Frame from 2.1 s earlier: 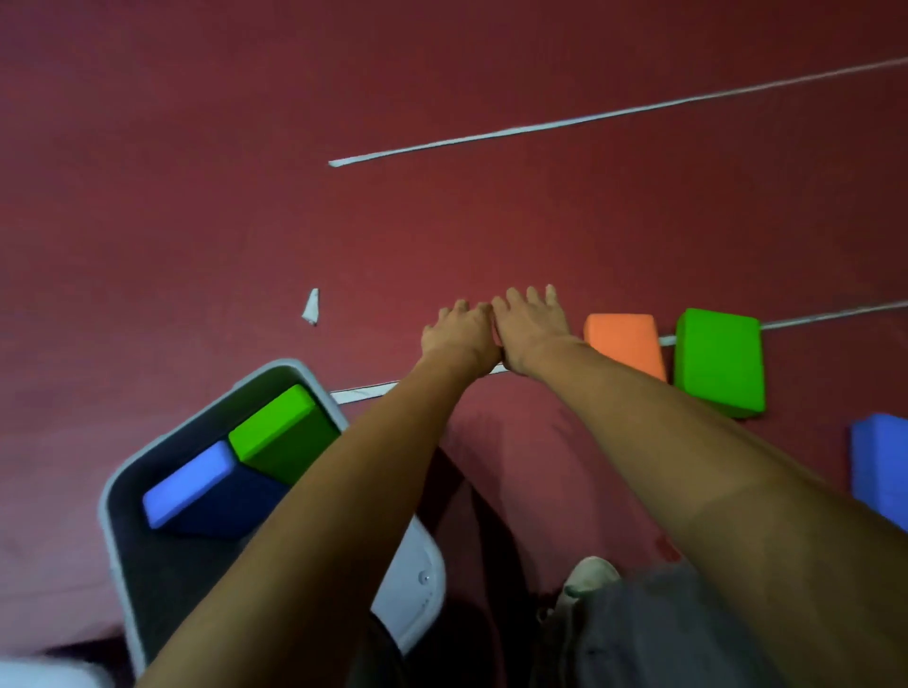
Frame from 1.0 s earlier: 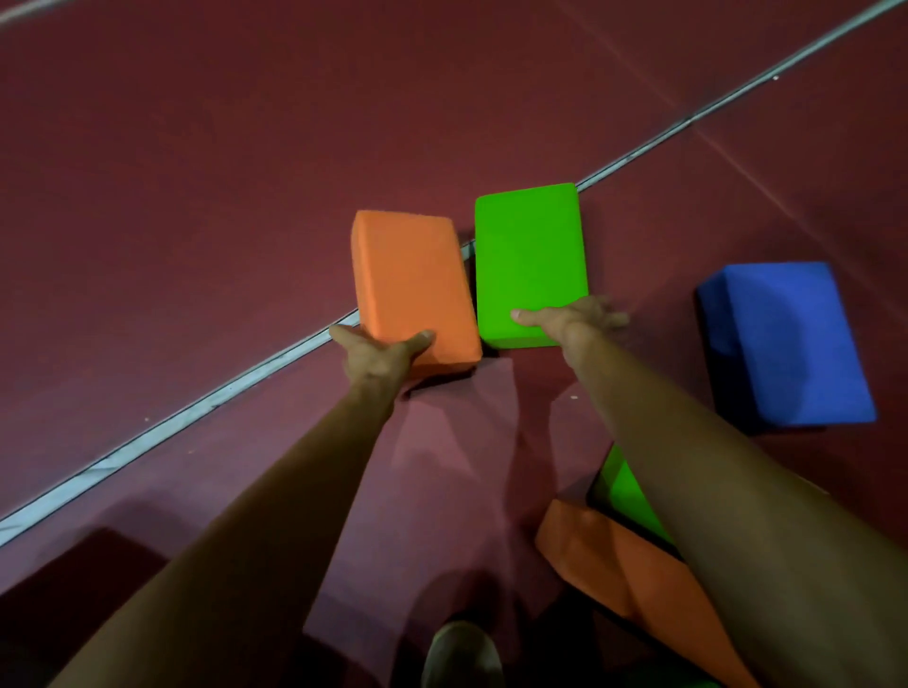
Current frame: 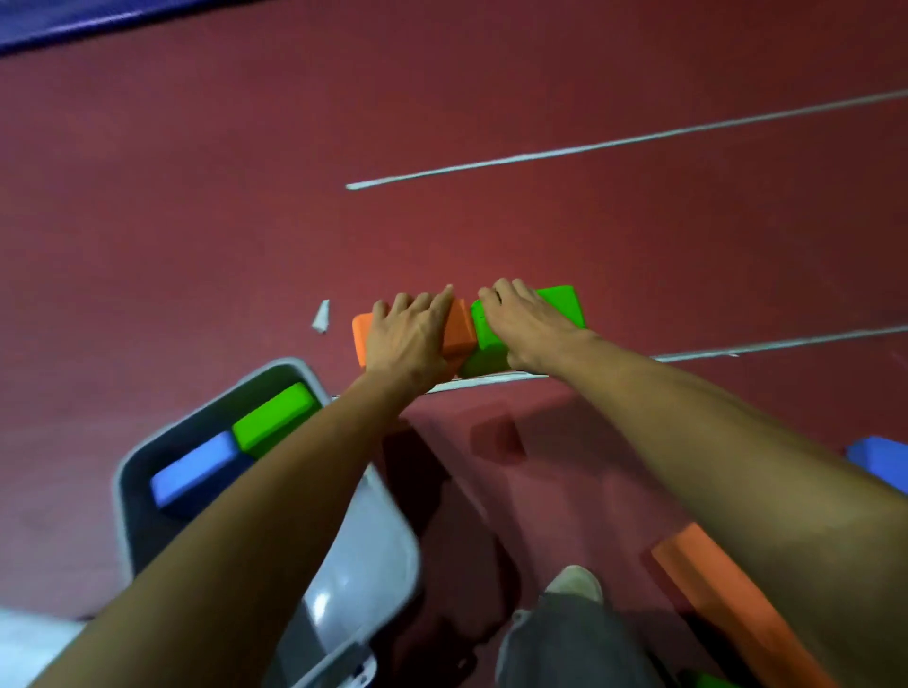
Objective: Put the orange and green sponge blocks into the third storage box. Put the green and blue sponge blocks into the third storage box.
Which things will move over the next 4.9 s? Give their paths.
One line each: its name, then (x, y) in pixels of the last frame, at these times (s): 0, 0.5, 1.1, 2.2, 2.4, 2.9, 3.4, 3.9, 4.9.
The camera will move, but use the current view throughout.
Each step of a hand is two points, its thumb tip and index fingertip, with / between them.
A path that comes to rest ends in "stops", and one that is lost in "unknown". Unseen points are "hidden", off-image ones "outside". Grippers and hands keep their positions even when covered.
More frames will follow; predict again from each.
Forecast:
orange sponge block: (414, 340) (55, 472) (80, 543) (183, 502) (191, 521) stops
green sponge block: (522, 329) (264, 387) (242, 458) (286, 452) (299, 472) stops
left hand: (454, 357)/(446, 287) (148, 431)/(140, 343) (169, 520)/(156, 467) (238, 505)/(223, 455) (240, 497)/(222, 450) (274, 433)/(260, 383) (396, 441)/(396, 368) outside/(901, 489) (898, 578)/(896, 522)
right hand: (520, 348)/(491, 300) (260, 401)/(207, 337) (253, 467)/(211, 430) (287, 473)/(256, 423) (287, 465)/(257, 424) (286, 444)/(288, 414) (414, 457)/(413, 388) outside outside

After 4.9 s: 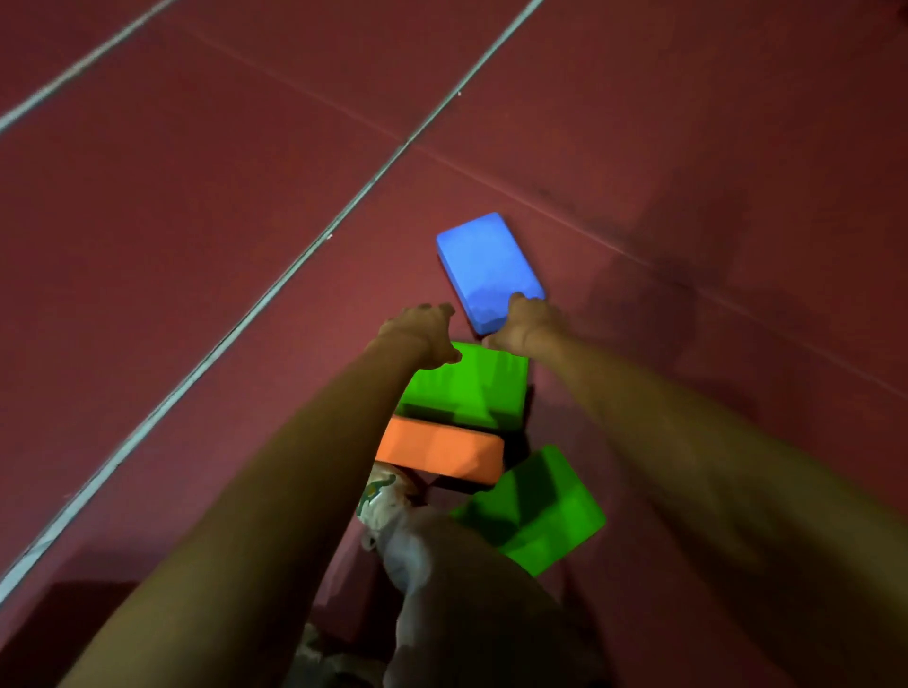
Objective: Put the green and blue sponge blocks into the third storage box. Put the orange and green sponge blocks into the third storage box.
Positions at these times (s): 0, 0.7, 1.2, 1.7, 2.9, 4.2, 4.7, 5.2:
green sponge block: (468, 384) (464, 385) (479, 365) (434, 346) outside outside outside outside
blue sponge block: (490, 270) (489, 268) (486, 261) (465, 254) outside outside outside outside
left hand: (459, 358)/(445, 312) (453, 360)/(409, 350) (472, 336)/(425, 325) (434, 320)/(381, 314) outside outside outside outside
right hand: (477, 340)/(516, 310) (474, 293)/(491, 310) (480, 280)/(509, 303) (459, 285)/(505, 283) outside outside outside outside

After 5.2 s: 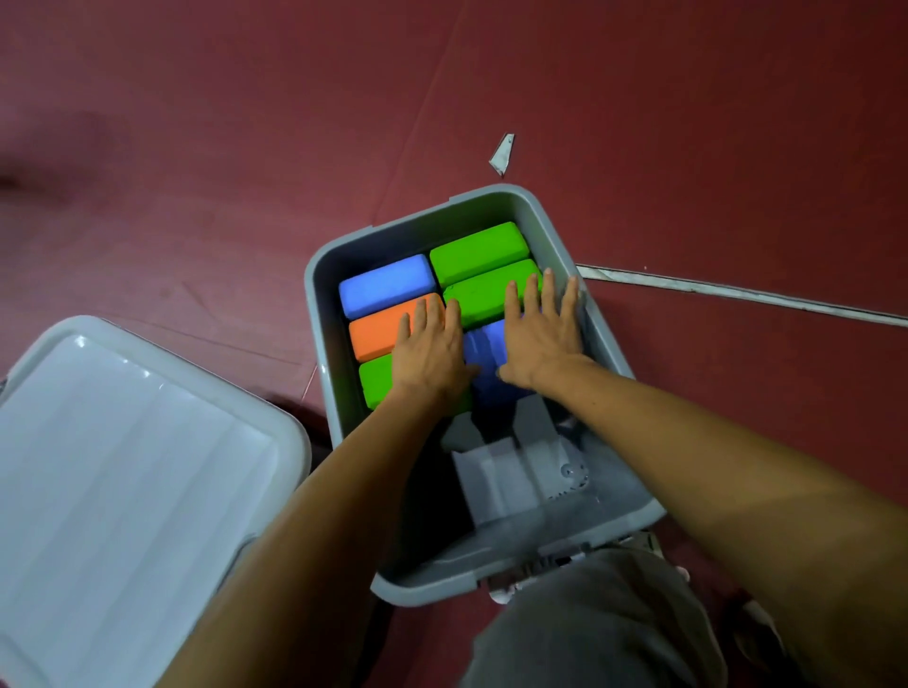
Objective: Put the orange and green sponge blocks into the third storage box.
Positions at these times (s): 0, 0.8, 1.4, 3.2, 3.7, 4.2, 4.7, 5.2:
orange sponge block: outside outside outside outside outside outside outside (781, 331)
left hand: (478, 365)/(447, 298) (748, 357)/(722, 248) outside outside outside outside outside (849, 345)/outside
right hand: (495, 367)/(518, 280) (761, 364)/(772, 256) outside unknown

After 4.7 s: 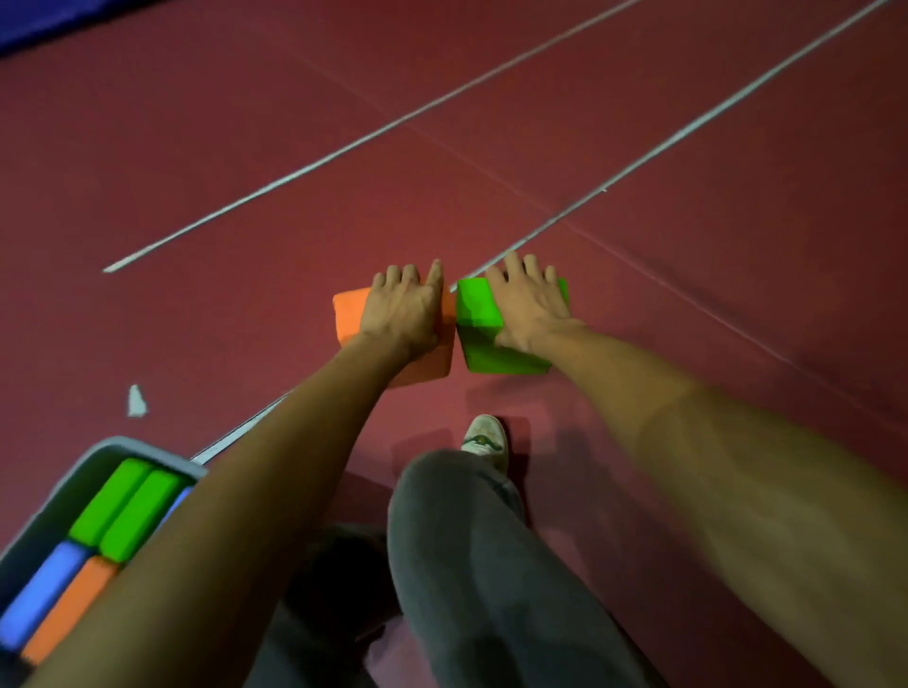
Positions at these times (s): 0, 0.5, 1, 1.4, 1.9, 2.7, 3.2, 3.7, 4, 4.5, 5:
orange sponge block: (396, 333) (78, 480) outside (65, 685) (134, 642) (129, 651) stops
green sponge block: (511, 325) (261, 378) (167, 539) (210, 543) (228, 540) (202, 560) stops
left hand: (440, 329)/(433, 255) (156, 443)/(116, 372) (62, 658)/outside (125, 639)/(79, 603) (185, 610)/(142, 585) (160, 613)/(122, 597) (106, 584)/(63, 585) (94, 579)/(52, 584) (87, 575)/(46, 580) (122, 591)/(84, 593) (125, 586)/(77, 590)
right hand: (499, 342)/(496, 280) (249, 406)/(188, 353) (136, 568)/(62, 538) (187, 565)/(126, 547) (224, 562)/(158, 530) (214, 595)/(165, 535) (120, 567)/(110, 523) (102, 563)/(106, 515) (98, 560)/(99, 515) (132, 574)/(136, 522) (137, 563)/(130, 515)

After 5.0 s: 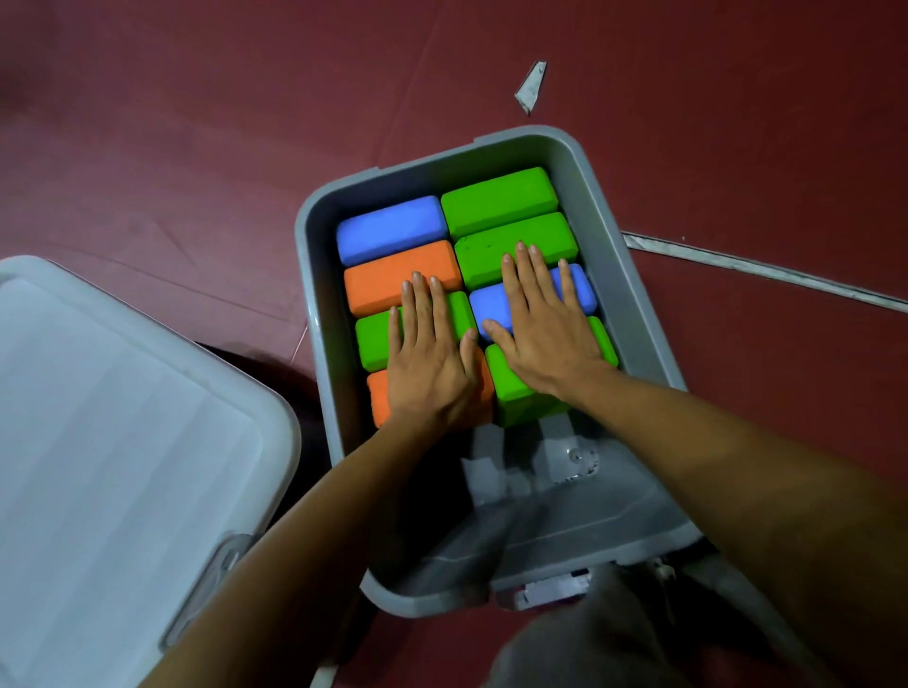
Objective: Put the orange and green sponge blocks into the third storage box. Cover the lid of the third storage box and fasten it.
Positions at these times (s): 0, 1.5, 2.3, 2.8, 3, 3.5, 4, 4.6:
left hand: (466, 332)/(428, 286) (473, 342)/(420, 287) outside outside outside outside outside outside
right hand: (489, 320)/(518, 258) (472, 355)/(488, 267) outside/(68, 471) outside outside outside outside outside

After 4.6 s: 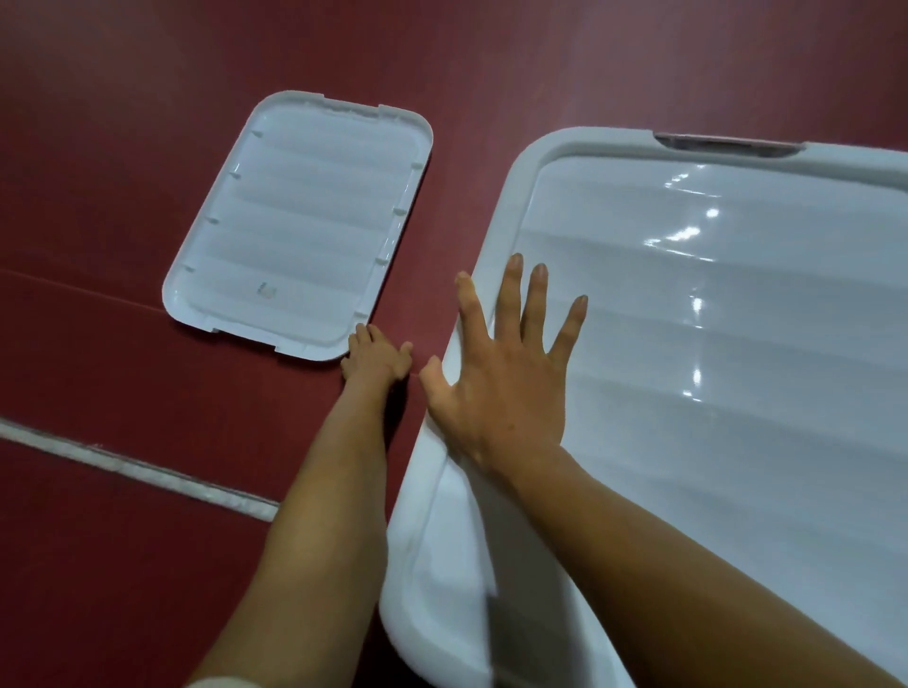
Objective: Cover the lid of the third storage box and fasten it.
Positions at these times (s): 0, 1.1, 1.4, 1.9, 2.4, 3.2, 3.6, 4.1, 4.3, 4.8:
white plastic box lid: (301, 224) (325, 259) (406, 190) hidden hidden hidden hidden hidden hidden hidden
left hand: (407, 347)/(368, 328) (435, 340)/(440, 318) (542, 231)/(557, 185) unknown
right hand: (435, 346)/(472, 271) (506, 358)/(505, 270) (499, 396)/(518, 297) unknown

